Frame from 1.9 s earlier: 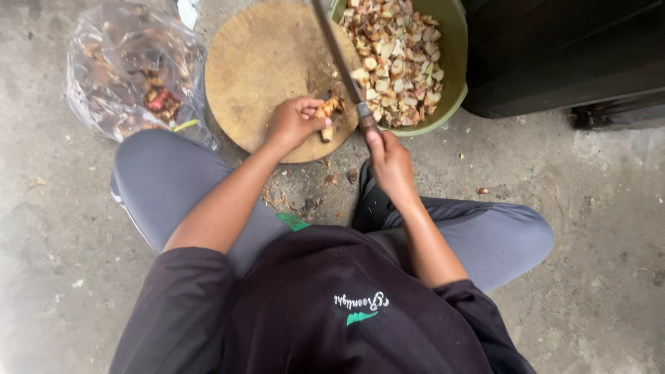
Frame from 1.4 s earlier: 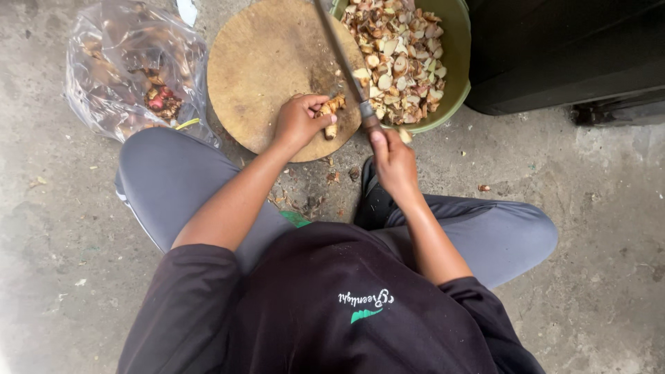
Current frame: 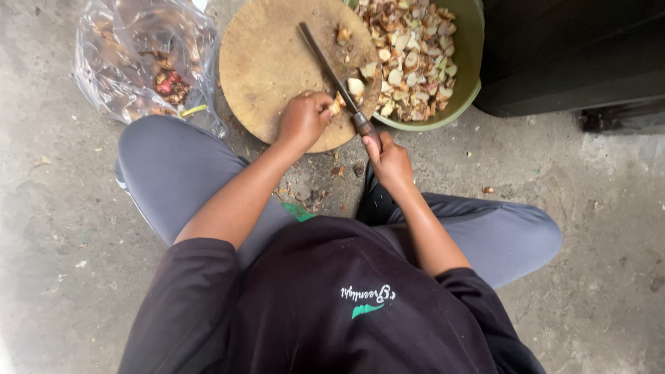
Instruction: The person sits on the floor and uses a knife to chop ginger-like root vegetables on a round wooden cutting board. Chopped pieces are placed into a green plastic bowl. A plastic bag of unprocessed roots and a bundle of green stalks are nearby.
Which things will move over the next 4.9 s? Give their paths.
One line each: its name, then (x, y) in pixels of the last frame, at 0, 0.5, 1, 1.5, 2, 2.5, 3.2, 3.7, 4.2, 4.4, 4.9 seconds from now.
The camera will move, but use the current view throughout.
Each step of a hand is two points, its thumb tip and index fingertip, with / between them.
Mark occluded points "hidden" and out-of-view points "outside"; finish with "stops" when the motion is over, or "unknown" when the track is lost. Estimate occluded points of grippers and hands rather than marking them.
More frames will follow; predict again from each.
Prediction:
large knife with wooden handle: (341, 88) (335, 90) (341, 90) (404, 63) (389, 87) (384, 86) (355, 73) (350, 84) (352, 93) (343, 83) (372, 75)
red branched ginger root: (168, 83) (168, 83) (168, 83) (168, 83) (182, 89) (192, 93) (244, 4) (316, 81) (319, 96) (321, 98) (338, 84)
left hand: (331, 113)/(332, 102) (332, 110)/(332, 107) (330, 107)/(332, 102) (23, 8)/(41, 20) (202, 67)/(198, 58) (198, 91)/(184, 86) outside/(206, 15) (302, 84)/(296, 103) (317, 110)/(305, 113) (322, 106)/(313, 112) (329, 112)/(319, 103)
right hand: (366, 134)/(376, 133) (366, 139)/(374, 143) (368, 140)/(369, 148) (420, 110)/(416, 127) (398, 136)/(402, 148) (392, 136)/(396, 146) (367, 118)/(371, 125) (363, 130)/(371, 138) (365, 131)/(374, 128) (369, 131)/(378, 136) (375, 141)/(381, 139)

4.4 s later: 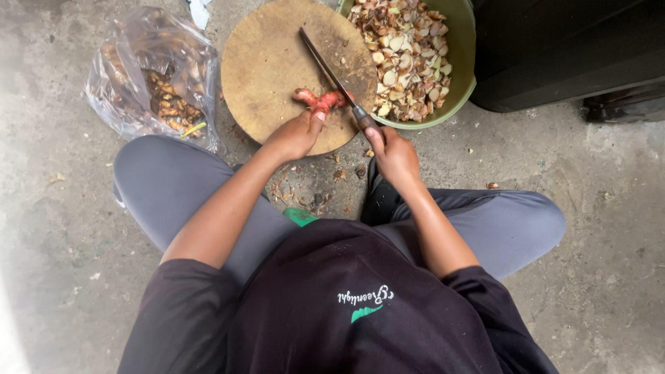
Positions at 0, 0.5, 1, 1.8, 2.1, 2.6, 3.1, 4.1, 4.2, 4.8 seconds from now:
large knife with wooden handle: (341, 87) (368, 78) (345, 86) (346, 88) (394, 67) (383, 69) (345, 96) (387, 75) (353, 86) (354, 90)
red branched ginger root: (320, 103) (334, 88) (322, 104) (330, 103) (331, 104) (328, 103) (324, 100) (338, 99) (338, 99) (344, 99)
left hand: (321, 111)/(313, 118) (328, 115)/(317, 108) (325, 119)/(314, 115) (332, 121)/(324, 120) (332, 121)/(322, 121) (332, 119)/(322, 113) (330, 119)/(311, 109) (339, 117)/(324, 101) (340, 115)/(327, 105) (349, 118)/(336, 120)
right hand: (369, 132)/(379, 137) (374, 141)/(381, 140) (373, 134)/(376, 141) (378, 133)/(379, 133) (407, 135)/(396, 135) (397, 137)/(388, 136) (375, 140)/(370, 153) (382, 132)/(385, 131) (370, 129)/(377, 131) (371, 136)/(376, 144)

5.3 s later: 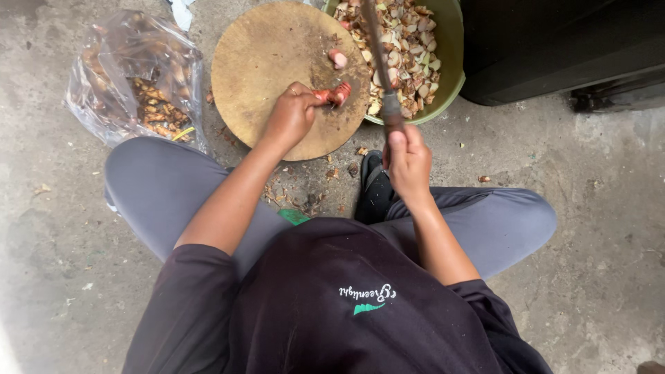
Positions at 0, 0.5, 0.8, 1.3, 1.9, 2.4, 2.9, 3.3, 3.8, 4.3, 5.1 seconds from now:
large knife with wooden handle: (382, 71) (348, 90) (340, 87) (378, 80) (367, 84) (355, 103) (340, 104) (333, 92) (365, 83) (329, 104) (329, 104)
round wooden cutting board: (290, 81) (290, 81) (290, 81) (290, 81) (290, 81) (290, 81) (290, 81) (290, 81) (293, 82) (307, 75) (265, 91)
clear plastic bag of roots: (136, 80) (136, 80) (136, 80) (136, 80) (136, 80) (136, 80) (136, 80) (136, 80) (136, 80) (136, 80) (150, 86)
left hand: (311, 107)/(321, 103) (293, 97)/(309, 97) (304, 101)/(311, 102) (326, 128)/(326, 129) (325, 113)/(326, 110) (324, 115)/(326, 111) (321, 116)/(325, 114) (301, 94)/(302, 90) (238, 91)/(217, 111) (263, 99)/(262, 116) (175, 111)/(178, 112)
right hand: (395, 138)/(389, 138) (378, 128)/(368, 148) (364, 133)/(368, 144) (373, 135)/(373, 128) (367, 138)/(374, 129) (361, 140)/(366, 139) (358, 142)/(363, 145) (359, 147)/(360, 161) (376, 129)/(383, 136) (379, 68)/(392, 81) (349, 146)/(335, 170)

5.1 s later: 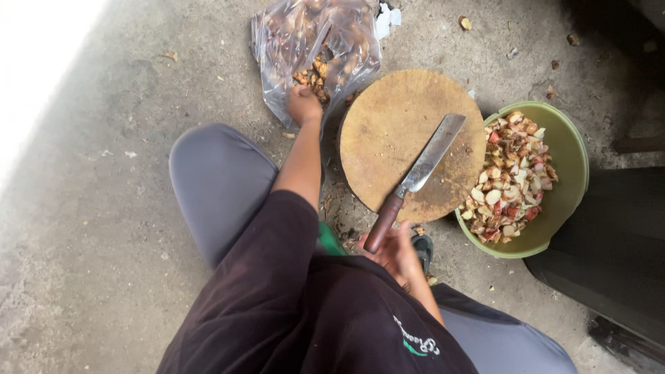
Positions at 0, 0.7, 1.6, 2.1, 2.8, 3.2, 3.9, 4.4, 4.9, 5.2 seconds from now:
large knife with wooden handle: (412, 181) (427, 190) (476, 183) (489, 188) (454, 172) (435, 185) (464, 206) (446, 178) (505, 204) (447, 172)
small slender ginger root: hidden (323, 69) (427, 171) (436, 177) (442, 173) (446, 174) hidden hidden hidden hidden
small brown ginger knob: hidden hidden hidden hidden hidden hidden hidden (407, 122) (427, 175) (427, 173)
left hand: (303, 81)/(303, 82) (337, 63)/(325, 54) (413, 175)/(416, 167) (421, 175)/(427, 170) (442, 177)/(445, 174) (379, 56)/(381, 52) (321, 84)/(318, 76) (394, 123)/(393, 120) (419, 176)/(418, 173) (420, 172)/(416, 168)
right hand: (411, 221)/(382, 227) (403, 245)/(425, 224) (438, 217)/(444, 214) (453, 227)/(449, 222) (453, 216)/(440, 224) (443, 234)/(439, 236) (430, 242)/(433, 247) (422, 217)/(425, 218) (454, 230)/(451, 223) (439, 215)/(436, 219)

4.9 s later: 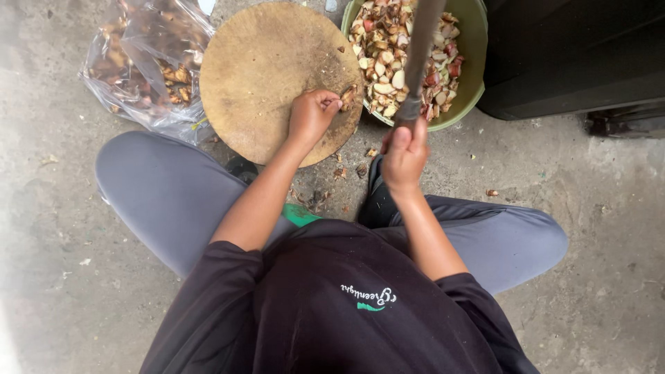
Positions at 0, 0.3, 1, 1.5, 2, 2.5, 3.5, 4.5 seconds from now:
large knife with wooden handle: (416, 73) (354, 82) (360, 88) (416, 91) (383, 118) (360, 106) (351, 110) (356, 91)
round wooden cutting board: (282, 84) (282, 84) (282, 84) (282, 84) (282, 84) (292, 82) (287, 84) (309, 64)
long curved ginger root: hidden hidden hidden hidden (189, 80) (204, 25) (316, 81) (299, 49)
left hand: (341, 103)/(339, 101) (337, 99)/(332, 98) (274, 50)/(258, 38) (201, 72)/(195, 69) (201, 77)/(188, 72) (193, 48)/(187, 32) (318, 83)/(305, 57) (220, 57)/(253, 61)
right hand: (390, 128)/(390, 123) (375, 125)/(380, 129) (381, 143)/(385, 149) (423, 140)/(428, 151) (407, 140)/(375, 159) (381, 104)/(329, 113) (358, 164)/(368, 149) (375, 74)/(366, 92)

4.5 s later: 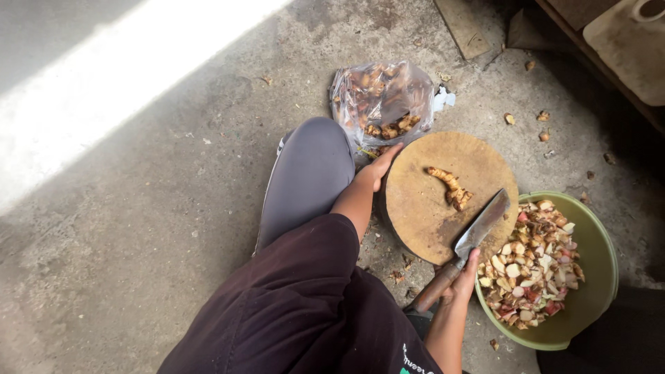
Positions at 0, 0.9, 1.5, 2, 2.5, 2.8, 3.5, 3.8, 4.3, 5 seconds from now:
large knife with wooden handle: (462, 249) (462, 249) (462, 249) (452, 247) (481, 259) (517, 256) (522, 262) (473, 255) (547, 292) (471, 234)
long curved ginger root: (451, 185) (451, 185) (451, 185) (441, 172) (454, 212) (456, 224) (439, 245) (442, 233) (448, 231) (449, 230)
left hand: (405, 138)/(415, 159) (414, 138)/(420, 158) (419, 124)/(413, 118) (423, 160)/(439, 152) (435, 201)/(430, 201) (438, 221)/(444, 212) (433, 226)/(431, 232) (433, 219)/(433, 224) (443, 217)/(438, 217) (448, 218)/(443, 216)
right hand: (480, 249)/(459, 252) (474, 252)/(457, 243) (475, 265)/(450, 258) (418, 278)/(420, 285) (437, 291)/(451, 294) (478, 287)/(489, 287) (483, 291)/(480, 287) (453, 280)/(456, 286) (478, 296)/(483, 292) (448, 274)/(454, 281)

